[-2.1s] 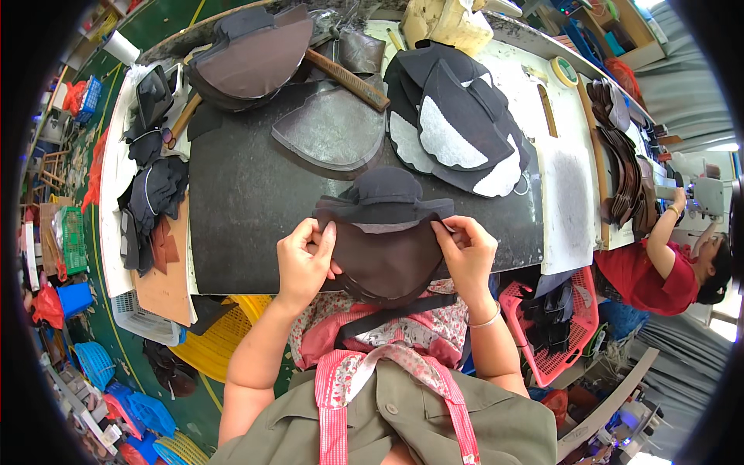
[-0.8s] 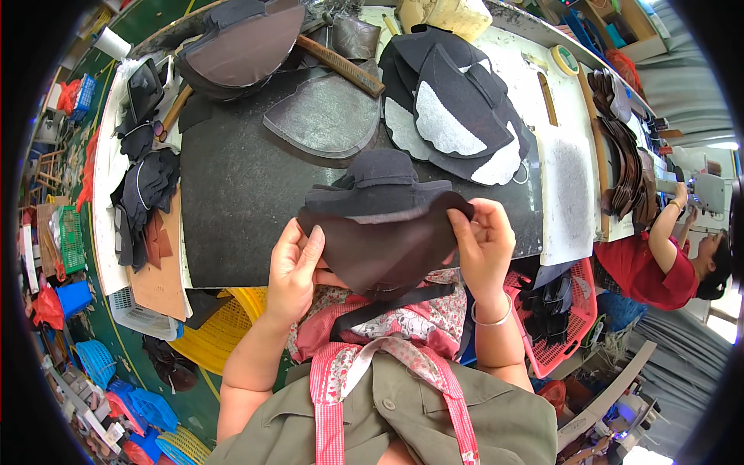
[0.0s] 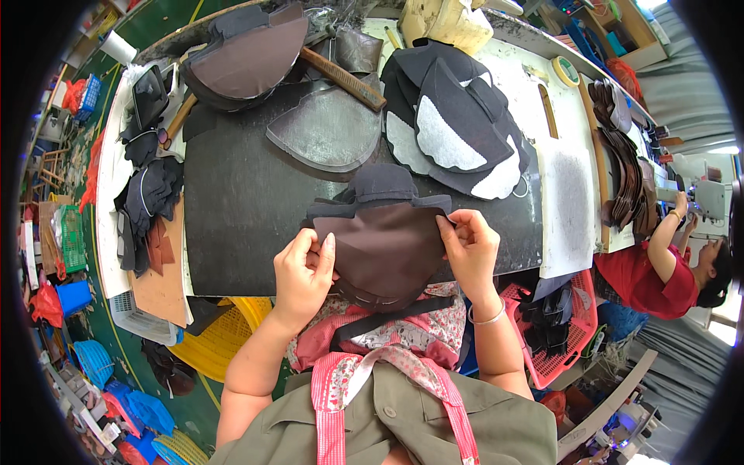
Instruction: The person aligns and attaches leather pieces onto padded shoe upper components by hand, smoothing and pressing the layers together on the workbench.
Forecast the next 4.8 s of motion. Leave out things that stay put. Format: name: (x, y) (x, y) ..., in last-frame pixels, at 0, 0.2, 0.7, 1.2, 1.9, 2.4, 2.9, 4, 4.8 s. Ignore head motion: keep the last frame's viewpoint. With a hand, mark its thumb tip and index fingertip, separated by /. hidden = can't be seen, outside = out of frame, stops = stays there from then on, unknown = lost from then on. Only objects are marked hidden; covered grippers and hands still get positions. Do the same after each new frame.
brown leather piece: (328, 128) (328, 128) (328, 128) (328, 128) (328, 128) (328, 128) (331, 128) (495, 262) (520, 273)
black shoe upper with white patch: (459, 119) (459, 119) (459, 119) (459, 119) (459, 119) (460, 117) (403, 217) (373, 224) (381, 229)
left hand: (334, 240)/(323, 254) (331, 240)/(323, 252) (328, 235)/(323, 245) (330, 231)/(323, 241) (385, 273)/(384, 225) (384, 285)/(386, 238) (336, 142)/(324, 142) (412, 271)/(405, 257) (418, 297)/(419, 275)
right hand: (441, 220)/(449, 219) (442, 220)/(450, 222) (444, 219)/(452, 217) (438, 215)/(448, 215) (377, 287)/(392, 221) (446, 159)/(463, 134) (425, 271)/(421, 250) (537, 268)/(526, 266) (508, 271)/(503, 269)

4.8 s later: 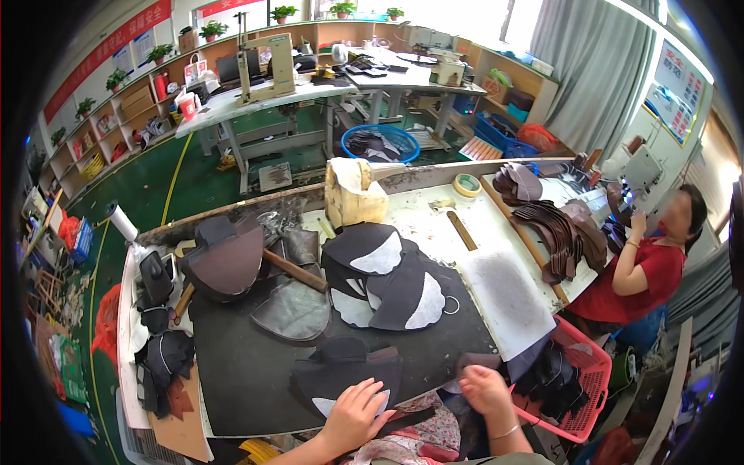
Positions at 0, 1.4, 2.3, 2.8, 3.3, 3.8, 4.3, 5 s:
brown leather piece: (477, 365) (382, 413) (342, 396) (396, 423) (365, 412) (342, 392) (347, 404) (352, 404)
black shoe upper with white patch: (346, 374) (340, 358) stops
left hand: (391, 414)/(384, 398) (368, 397)/(368, 386) (290, 368)/(287, 368) (387, 410)/(383, 404) (337, 422)/(330, 416) (301, 386)/(299, 381) (304, 384)/(301, 382) (311, 386)/(306, 385)
right hand: (467, 369)/(463, 369) (373, 395)/(377, 400) (448, 410)/(455, 411) (405, 455)/(398, 409) (394, 389)/(385, 385) (379, 375)/(383, 375) (383, 379)/(388, 378) (391, 374)/(399, 372)

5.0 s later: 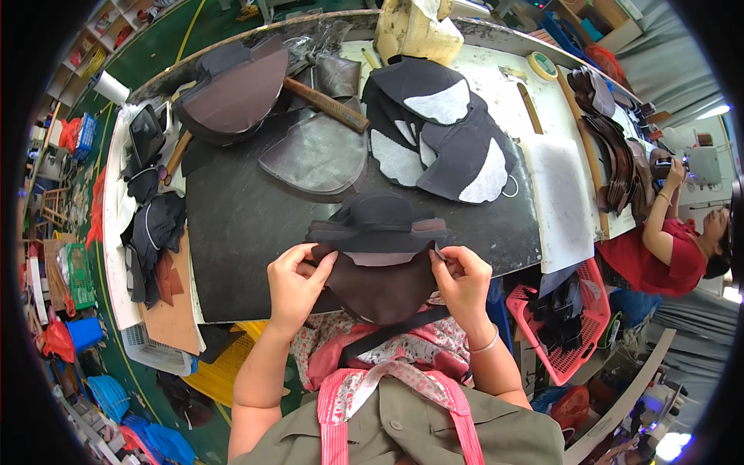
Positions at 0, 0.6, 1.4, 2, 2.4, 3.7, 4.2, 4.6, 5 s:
brown leather piece: (381, 287) (382, 278) (386, 276) (384, 285) (371, 291) (386, 287) (369, 265) (376, 270) (388, 255)
left hand: (332, 255)/(325, 252) (325, 247)/(323, 252) (365, 250)/(359, 224) (367, 251)/(365, 234) (353, 243)/(353, 234) (376, 247)/(383, 229) (348, 285)/(338, 268) (374, 297)/(369, 275) (367, 295)/(359, 259)
right hand: (432, 255)/(442, 256) (440, 249)/(444, 255) (417, 246)/(426, 228) (392, 253)/(398, 238) (368, 246)/(375, 235) (395, 245)/(399, 228) (394, 241)/(403, 216) (383, 232)/(392, 225) (372, 337)/(366, 288)

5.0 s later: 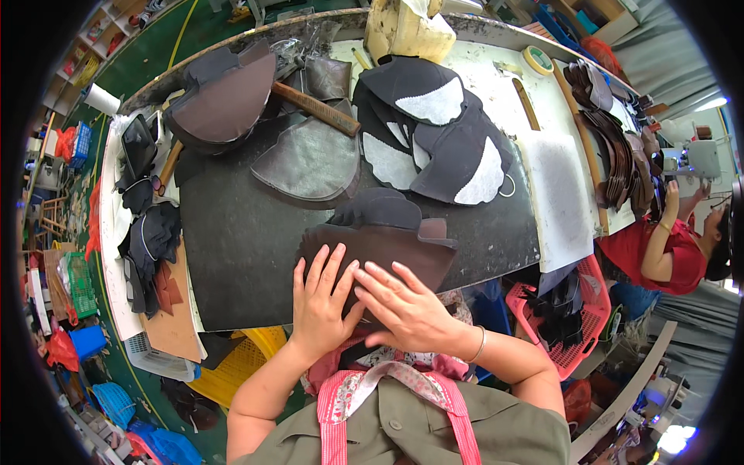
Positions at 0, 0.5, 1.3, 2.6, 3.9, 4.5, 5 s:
brown leather piece: (309, 160) (309, 160) (290, 160) (526, 285) (448, 282) (433, 315) (455, 285)
black shoe upper with white patch: (462, 165) (462, 165) (412, 231) (383, 259) (375, 241) stops
left hand: (363, 299)/(354, 263) (383, 323)/(375, 278) (353, 185)/(351, 161) (393, 297)/(394, 285) (420, 277)/(426, 269) (438, 295)/(437, 283) (426, 233)/(418, 233)
right hand: (369, 341)/(362, 292) (476, 204)/(491, 177) (432, 272)/(428, 264) (541, 274)/(536, 267) (454, 283)/(449, 297) (441, 287)/(441, 297) (420, 355)/(445, 356)

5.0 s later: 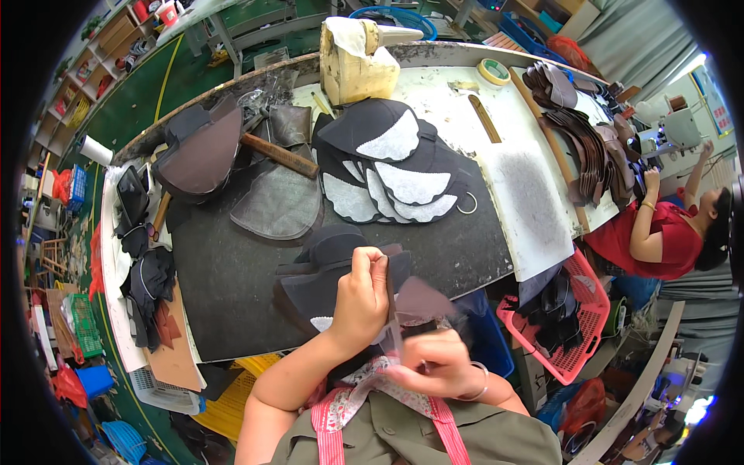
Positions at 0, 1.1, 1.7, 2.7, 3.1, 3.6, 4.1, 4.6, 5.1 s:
brown leather piece: (413, 305) (387, 332) (383, 341) (351, 316) (350, 314) (351, 312) (349, 301) (351, 300) (358, 296)
clear plastic backing film: (392, 331) (470, 311) hidden hidden hidden hidden hidden hidden hidden
left hand: (387, 259)/(381, 259) (374, 294)/(375, 295) (376, 361)/(381, 295) (309, 298)/(308, 292) (314, 299)/(312, 297) (314, 294)/(309, 301) (308, 289)/(305, 297) (322, 304)/(310, 298) (351, 325)/(351, 291)
right hand: (387, 372)/(413, 371) (480, 325)/(478, 321) (405, 335)/(396, 313) (396, 275)/(400, 269) (393, 275)/(399, 269) (397, 269)/(405, 264) (407, 262)/(418, 266) (408, 272)/(417, 253) (409, 250)/(428, 221)

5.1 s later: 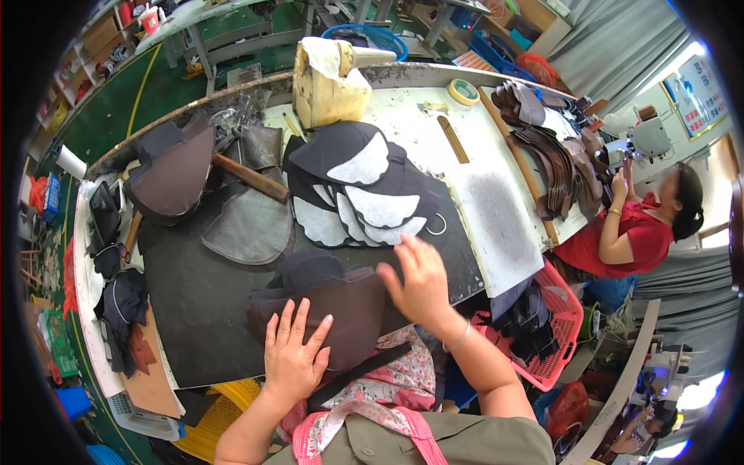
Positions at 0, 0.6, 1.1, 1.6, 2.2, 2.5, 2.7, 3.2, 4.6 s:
brown leather piece: (249, 228) (255, 227) (225, 236) (303, 295) (357, 342) (389, 330) (416, 331) (401, 351) (367, 342)
black shoe upper with white patch: (342, 153) (386, 109) (324, 294) stops
left hand: (326, 350)/(324, 316) (261, 238)/(249, 223) (210, 220)/(211, 222) (288, 299)/(281, 286) (368, 347)/(350, 324) (385, 321)/(383, 307) (398, 328)/(398, 324) (402, 352)/(395, 325) (335, 302)/(325, 296)
right hand: (379, 274)/(398, 245) (414, 151)/(417, 138) (315, 355)/(319, 327) (357, 312)/(349, 311) (365, 312)/(364, 308) (389, 309)/(383, 302) (417, 312)/(407, 308) (407, 320)/(408, 329) (454, 340)/(452, 334)

